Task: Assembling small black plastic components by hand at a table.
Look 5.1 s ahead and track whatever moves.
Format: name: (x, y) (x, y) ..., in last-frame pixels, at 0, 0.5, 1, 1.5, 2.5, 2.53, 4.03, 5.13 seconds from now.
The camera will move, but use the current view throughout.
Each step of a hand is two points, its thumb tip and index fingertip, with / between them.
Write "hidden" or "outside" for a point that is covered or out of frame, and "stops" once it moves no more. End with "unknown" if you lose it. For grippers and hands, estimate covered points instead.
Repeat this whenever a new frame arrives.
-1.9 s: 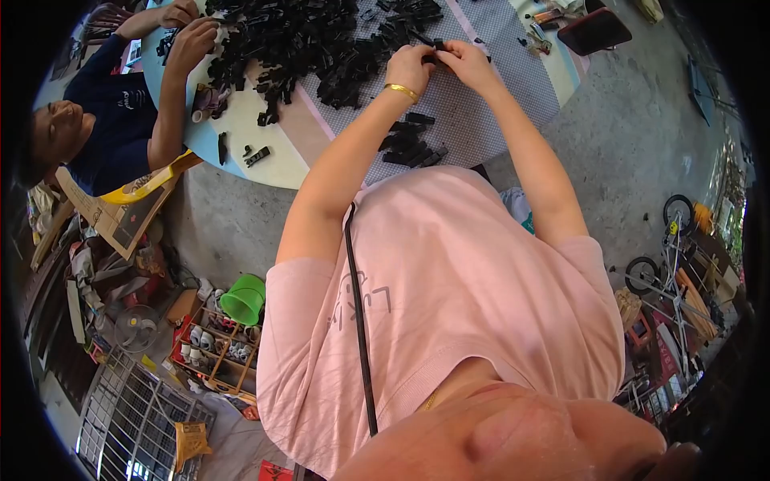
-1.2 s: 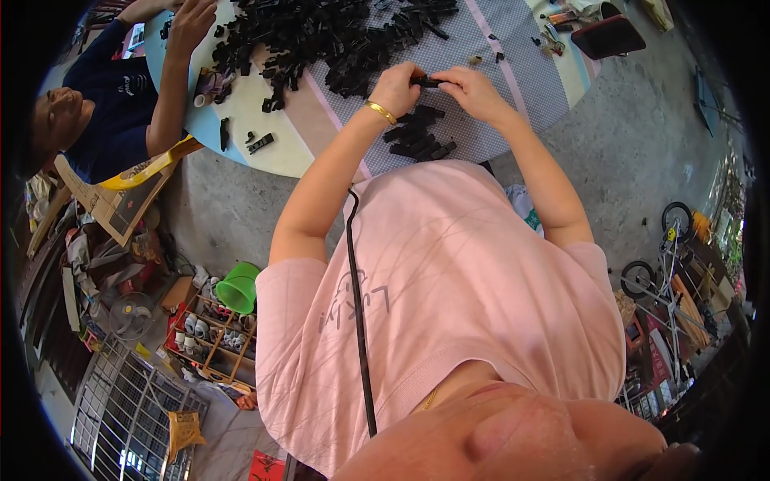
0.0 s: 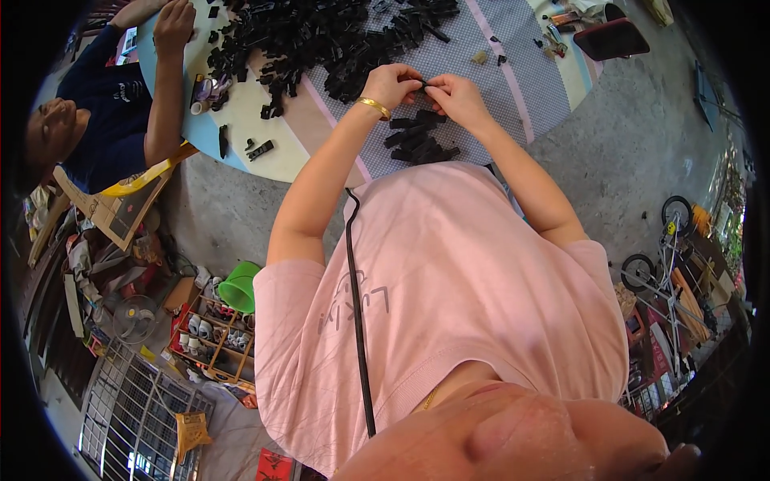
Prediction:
long black plastic piece: (425, 84) (426, 87) (419, 108) (418, 108) hidden hidden hidden hidden
long black plastic piece: (439, 35) (439, 35) (434, 28) (448, 43) (426, 77) (427, 77) (428, 87) (428, 87)
long black plastic piece: hidden hidden hidden hidden hidden hidden (436, 26) (414, 67)
small black plastic clip: hidden hidden hidden (399, 20) (417, 75) (417, 75) hidden hidden
left hand: (417, 84)/(416, 79) (421, 81)/(418, 79) (407, 107)/(401, 104) (410, 45)/(413, 40) (420, 73)/(414, 78) (419, 74)/(413, 78) (406, 62)/(395, 59) (407, 68)/(401, 73)
right hand: (426, 88)/(428, 90) (427, 85)/(434, 88) (428, 45)/(436, 40) (444, 48)/(446, 40) (428, 81)/(424, 71) (427, 81)/(424, 72) (424, 31)/(435, 23) (416, 66)/(426, 66)

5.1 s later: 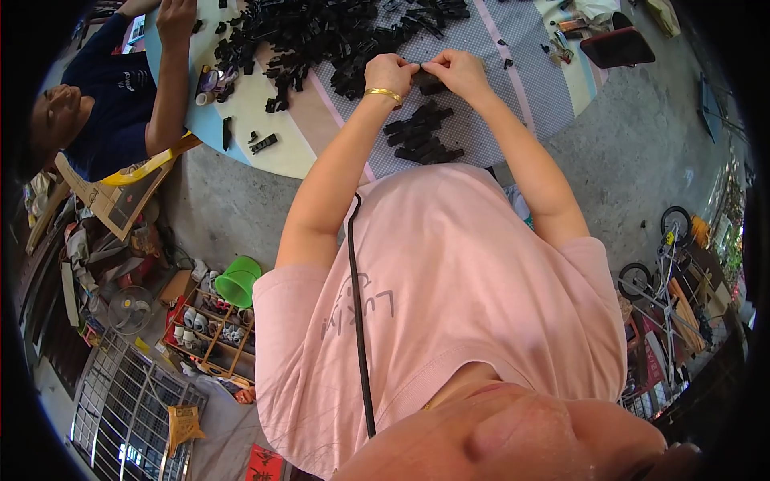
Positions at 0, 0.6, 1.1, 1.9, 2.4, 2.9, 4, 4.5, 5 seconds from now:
long black plastic piece: (420, 66) (429, 91) (436, 107) (436, 107) hidden hidden hidden hidden hidden
long black plastic piece: hidden hidden (435, 30) (452, 61) (430, 82) (432, 81) (431, 82) (434, 86) (437, 82)
small black plastic clip: hidden hidden (399, 64) (417, 75) (422, 82) hidden hidden hidden hidden
left hand: (413, 67)/(407, 72) (419, 91)/(411, 86) (401, 71)/(389, 67) (410, 92)/(429, 84) (431, 89)/(416, 73) (425, 83)/(416, 89) (430, 85)/(419, 93) (426, 94)/(415, 99) (420, 52)/(403, 50)
right hand: (423, 66)/(432, 66) (429, 88)/(437, 86) (429, 31)/(433, 23) (456, 58)/(447, 47) (440, 75)/(432, 73) (433, 74)/(432, 71) (433, 82)/(439, 81) (419, 28)/(417, 19) (435, 13)/(439, 5)

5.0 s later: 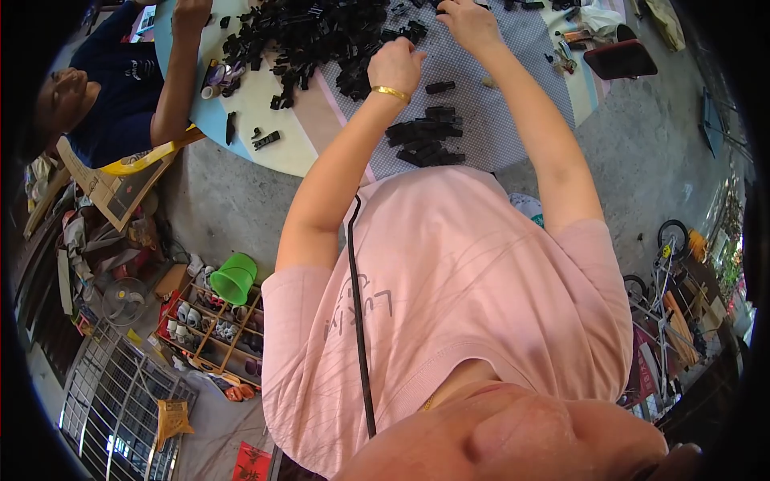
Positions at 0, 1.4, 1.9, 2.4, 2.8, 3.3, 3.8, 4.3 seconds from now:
long black plastic piece: (440, 6) (449, 72) (436, 85) (429, 83) (428, 85) (439, 103) stops
long black plastic piece: hidden hidden hidden hidden hidden hidden (455, 53) (451, 69)
small black plastic clip: hidden (413, 61) (413, 61) (413, 61) (413, 61) (405, 53) (416, 79) (432, 77)
left hand: (424, 56)/(408, 53) (429, 90)/(424, 78) (422, 84)/(416, 81) (422, 85)/(417, 85) (422, 82)/(415, 86) (416, 66)/(414, 57) (421, 93)/(408, 88) (428, 80)/(419, 69)
right hand: (441, 18)/(445, 11) (444, 76)/(440, 58) (430, 89)/(434, 79) (431, 87)/(431, 83) (430, 83)/(438, 83) (455, 50)/(461, 39) (455, 54)/(454, 43) (453, 75)/(449, 64)

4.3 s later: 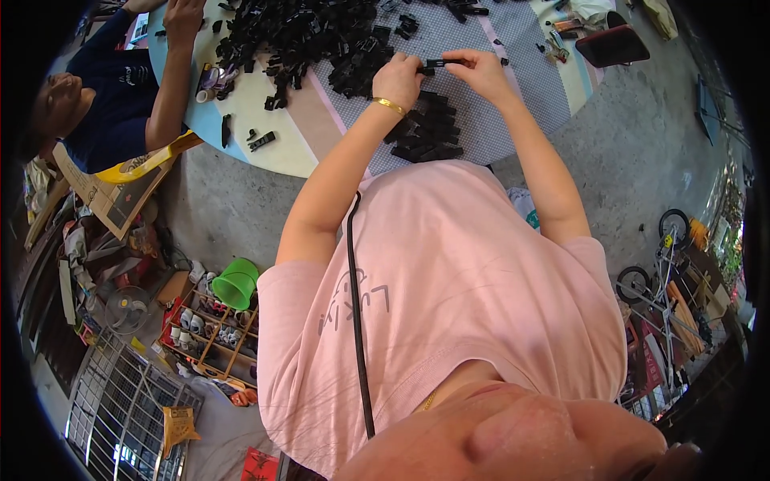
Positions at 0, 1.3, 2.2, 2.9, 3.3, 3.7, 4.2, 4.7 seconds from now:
long black plastic piece: (444, 63) (429, 80) (436, 88) (436, 88) (436, 88) (436, 88) hidden hidden
long black plastic piece: hidden hidden (441, 54) (436, 63) (430, 65) (428, 66) (430, 95) (434, 94)
small black plastic clip: hidden hidden hidden hidden hidden hidden (390, 57) (421, 71)
left hand: (422, 75)/(413, 64) (424, 81)/(416, 88) (412, 55)/(399, 56) (419, 77)/(414, 66) (417, 67)/(411, 74) (422, 68)/(417, 79) (394, 68)/(389, 64) (411, 85)/(412, 84)
right hand: (447, 68)/(442, 58) (431, 82)/(445, 81) (440, 53)/(442, 46) (426, 67)/(428, 58) (427, 68)/(430, 60) (428, 62)/(433, 62) (433, 91)/(441, 88) (469, 19)/(469, 8)

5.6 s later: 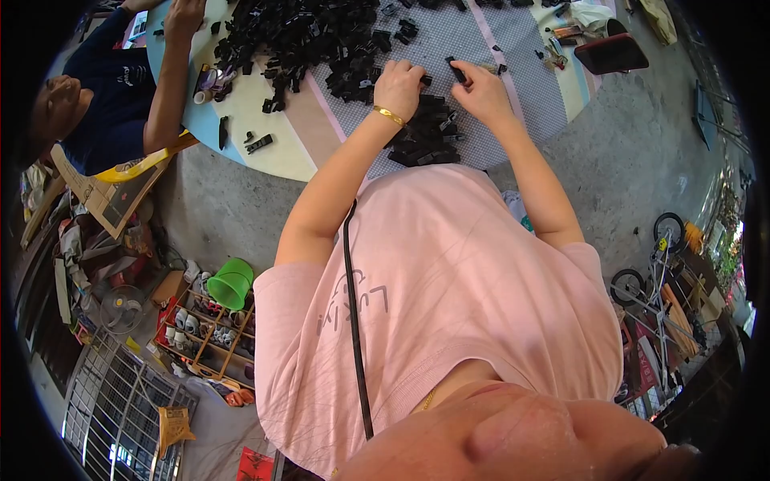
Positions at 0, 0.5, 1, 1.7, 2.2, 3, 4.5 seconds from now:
long black plastic piece: (457, 70) (429, 80) (428, 80) (427, 81) (437, 92) (437, 92) hidden
long black plastic piece: hidden hidden hidden hidden (457, 0) (443, 67) (421, 74)
small black plastic clip: hidden hidden hidden hidden (377, 71) (420, 72) hidden
left hand: (421, 84)/(421, 74) (413, 73)/(410, 77) (420, 77)/(416, 80) (421, 79)/(416, 84) (385, 80)/(373, 76) (416, 77)/(419, 62) (417, 71)/(412, 74)
right hand: (456, 82)/(453, 67) (432, 88)/(431, 77) (430, 83)/(430, 80) (429, 83)/(437, 83) (455, 4)/outside (439, 72)/(438, 64) (422, 73)/(431, 74)

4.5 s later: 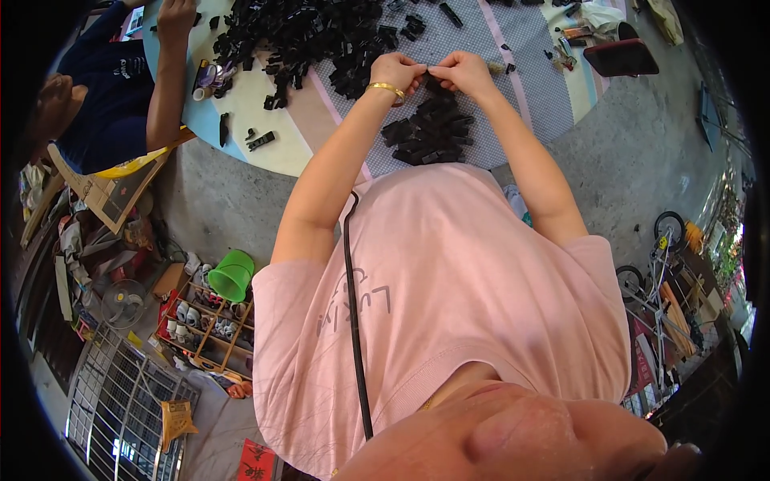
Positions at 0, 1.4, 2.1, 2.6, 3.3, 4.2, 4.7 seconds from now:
long black plastic piece: (451, 14) (466, 57) (429, 75) (431, 76) (430, 76) (438, 87) hidden
left hand: (423, 67)/(417, 70) (417, 96)/(424, 89) (426, 81)/(416, 69) (422, 74)/(415, 72) (422, 77)/(413, 75) (390, 77)/(391, 70) (395, 90)/(397, 83)
right hand: (428, 69)/(437, 70) (469, 58)/(464, 51) (432, 70)/(428, 67) (434, 71)/(436, 75) (431, 74)/(439, 78) outside (434, 75)/(436, 69)

